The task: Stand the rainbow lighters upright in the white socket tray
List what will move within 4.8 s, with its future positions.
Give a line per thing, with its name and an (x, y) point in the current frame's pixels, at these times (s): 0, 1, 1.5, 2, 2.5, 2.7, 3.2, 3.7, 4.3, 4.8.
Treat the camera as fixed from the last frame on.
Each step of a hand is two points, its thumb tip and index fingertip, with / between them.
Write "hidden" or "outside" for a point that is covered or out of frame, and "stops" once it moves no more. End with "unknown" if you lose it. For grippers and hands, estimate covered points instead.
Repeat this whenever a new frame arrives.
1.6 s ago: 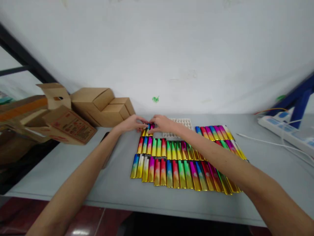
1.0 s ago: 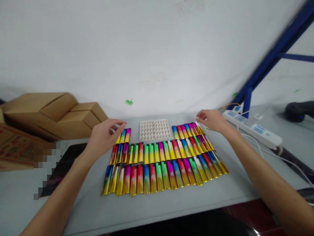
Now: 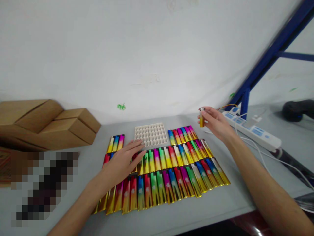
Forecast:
white and gold lighter: (202, 117) (179, 139) (177, 139) (178, 139) (180, 136) (180, 131) (156, 123) (136, 125) (135, 126) (134, 125)
right hand: (201, 112)/(199, 112) (170, 140)/(180, 146) (170, 141)/(181, 146) (171, 139)/(181, 145) (173, 138)/(174, 136) (175, 135)/(174, 134) (149, 120)/(155, 120) (133, 125)/(136, 119) (133, 130)/(135, 123) (135, 131)/(137, 121)

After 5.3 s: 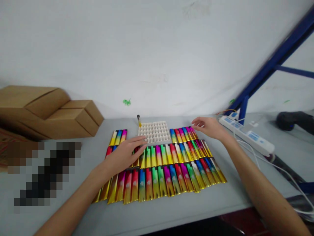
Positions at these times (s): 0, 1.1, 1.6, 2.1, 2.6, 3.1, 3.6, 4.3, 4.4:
pink and gold lighter: (194, 133) (187, 125) (179, 129) (180, 129) (178, 128) (167, 127) (146, 119) stops
right hand: (193, 126)/(192, 125) (184, 124)/(183, 129) (172, 129)/(180, 135) (173, 129)/(182, 136) (172, 129)/(174, 128) (163, 131)/(161, 128) (142, 117)/(150, 118) (144, 122)/(143, 121) (143, 122)/(143, 121)

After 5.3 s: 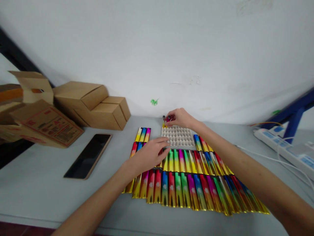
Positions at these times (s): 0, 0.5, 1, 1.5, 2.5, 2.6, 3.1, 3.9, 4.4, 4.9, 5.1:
magenta and gold lighter: hidden (218, 139) (218, 139) (218, 139) (218, 139) (218, 139) (228, 138) (220, 134) (210, 139) stops
right hand: (166, 124)/(167, 122) (165, 126)/(167, 123) (162, 127)/(163, 115) (163, 123)/(163, 119) (215, 137)/(216, 135) (215, 137)/(215, 135) (219, 136)/(218, 135) (205, 134)/(203, 131) (195, 138)/(204, 147) stops

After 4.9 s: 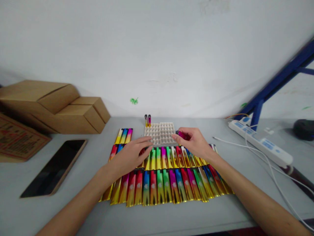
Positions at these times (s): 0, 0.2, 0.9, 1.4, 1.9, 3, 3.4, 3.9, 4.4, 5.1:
magenta and gold lighter: (183, 135) (184, 135) (182, 133) (167, 126) (152, 120) stops
blue and gold lighter: (193, 136) (193, 136) (193, 136) (193, 136) (193, 136) (193, 136) (193, 136) (193, 136) (193, 136) (187, 127)
right hand: (172, 137)/(183, 143) (174, 135)/(184, 142) (173, 135)/(180, 140) (162, 124)/(161, 126) (151, 121)/(153, 118) (149, 124)/(153, 120) (149, 125)/(153, 122) (189, 121)/(191, 128) (192, 134)/(191, 128) (187, 124)/(179, 127)

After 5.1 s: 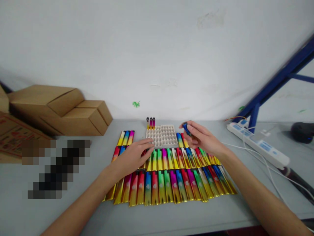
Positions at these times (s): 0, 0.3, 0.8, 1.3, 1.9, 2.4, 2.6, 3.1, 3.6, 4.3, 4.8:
blue and gold lighter: (187, 129) (182, 133) (183, 137) (183, 138) (182, 139) (179, 130) (170, 125) (160, 122) (158, 122) stops
right hand: (187, 126)/(179, 129) (179, 130)/(179, 134) (174, 137)/(183, 143) (174, 138)/(182, 144) (175, 140)/(182, 145) (173, 133)/(174, 131) (165, 127)/(164, 126) (160, 119)/(158, 121) (155, 121)/(159, 119) (153, 128)/(156, 128) (176, 128)/(175, 127)

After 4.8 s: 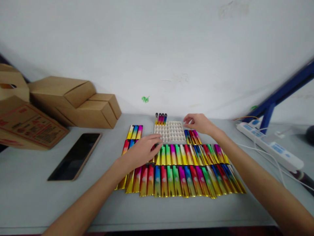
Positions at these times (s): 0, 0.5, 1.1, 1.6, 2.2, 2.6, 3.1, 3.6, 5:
magenta and gold lighter: (197, 137) (197, 137) (197, 125) (199, 128) (198, 132) (196, 133) (196, 131) (180, 120) (168, 119)
right hand: (185, 125)/(184, 124) (197, 133)/(196, 130) (195, 122)/(190, 124) (191, 127)/(193, 131) (190, 131)/(196, 138) (188, 132)/(196, 139) (187, 131)/(196, 138) (176, 119)/(176, 125) (166, 123)/(169, 120)

